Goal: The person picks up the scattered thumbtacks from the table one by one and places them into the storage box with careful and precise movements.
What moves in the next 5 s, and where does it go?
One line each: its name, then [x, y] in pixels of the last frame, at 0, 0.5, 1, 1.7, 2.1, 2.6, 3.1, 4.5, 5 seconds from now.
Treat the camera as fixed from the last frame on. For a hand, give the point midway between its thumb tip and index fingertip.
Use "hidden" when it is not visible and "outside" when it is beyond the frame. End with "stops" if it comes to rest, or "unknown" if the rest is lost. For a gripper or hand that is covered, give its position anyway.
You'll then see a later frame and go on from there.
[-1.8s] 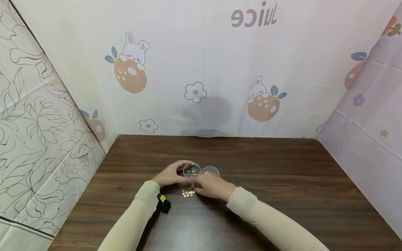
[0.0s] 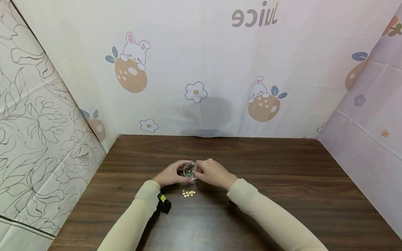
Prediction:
gold thumbtack: [194, 192] [194, 192] [194, 192] [194, 192] [194, 192] [194, 192] [194, 192] [195, 181] [194, 171]
right hand: [201, 174] [199, 173] [200, 173] [201, 185] [201, 192] [202, 193] [202, 193] [202, 183] [200, 173]

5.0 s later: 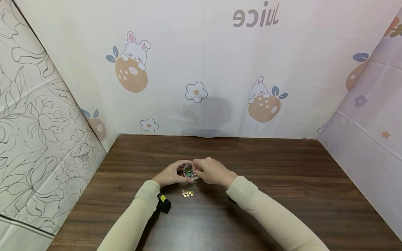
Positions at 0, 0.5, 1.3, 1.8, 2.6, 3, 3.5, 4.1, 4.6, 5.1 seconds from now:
gold thumbtack: [192, 192] [192, 192] [192, 192] [192, 192] [192, 192] [192, 191] [193, 191] [192, 185] [194, 172] [194, 170]
right hand: [200, 173] [200, 173] [199, 178] [199, 187] [199, 194] [200, 191] [201, 191] [198, 185] [199, 174] [199, 173]

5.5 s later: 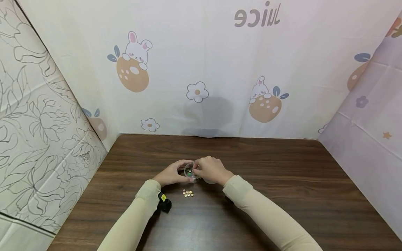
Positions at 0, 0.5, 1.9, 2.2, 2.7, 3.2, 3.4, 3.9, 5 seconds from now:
gold thumbtack: [192, 195] [192, 195] [192, 195] [192, 195] [192, 193] [193, 190] [193, 189] [196, 172] [195, 170]
right hand: [199, 172] [200, 173] [199, 196] [199, 196] [200, 193] [200, 191] [200, 190] [201, 175] [200, 173]

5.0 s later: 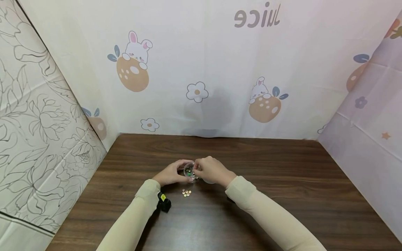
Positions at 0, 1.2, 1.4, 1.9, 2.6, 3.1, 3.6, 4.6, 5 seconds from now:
gold thumbtack: [190, 192] [190, 192] [190, 192] [190, 192] [190, 191] [192, 186] [196, 171] [193, 169] hidden
right hand: [200, 173] [196, 193] [196, 194] [196, 192] [198, 192] [199, 187] [201, 173] [200, 170] [200, 175]

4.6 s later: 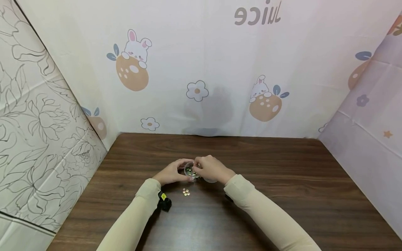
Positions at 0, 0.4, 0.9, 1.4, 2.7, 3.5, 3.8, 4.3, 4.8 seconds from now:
gold thumbtack: [188, 194] [188, 194] [188, 194] [188, 194] [188, 194] [194, 176] [194, 172] [194, 169] hidden
right hand: [200, 170] [200, 174] [198, 184] [196, 193] [196, 196] [198, 179] [200, 174] stops

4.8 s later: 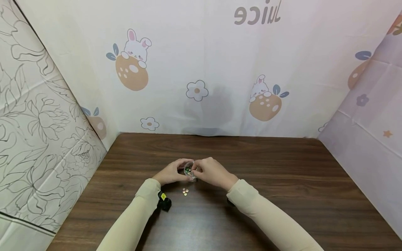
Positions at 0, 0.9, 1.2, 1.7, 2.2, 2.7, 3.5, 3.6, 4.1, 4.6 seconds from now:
gold thumbtack: [185, 194] [185, 194] [185, 194] [187, 194] [187, 194] [190, 187] [196, 170] [195, 170] [194, 169] hidden
right hand: [198, 173] [194, 192] [192, 196] [194, 196] [195, 193] [196, 187] [201, 170] [200, 171] [200, 171] [200, 179]

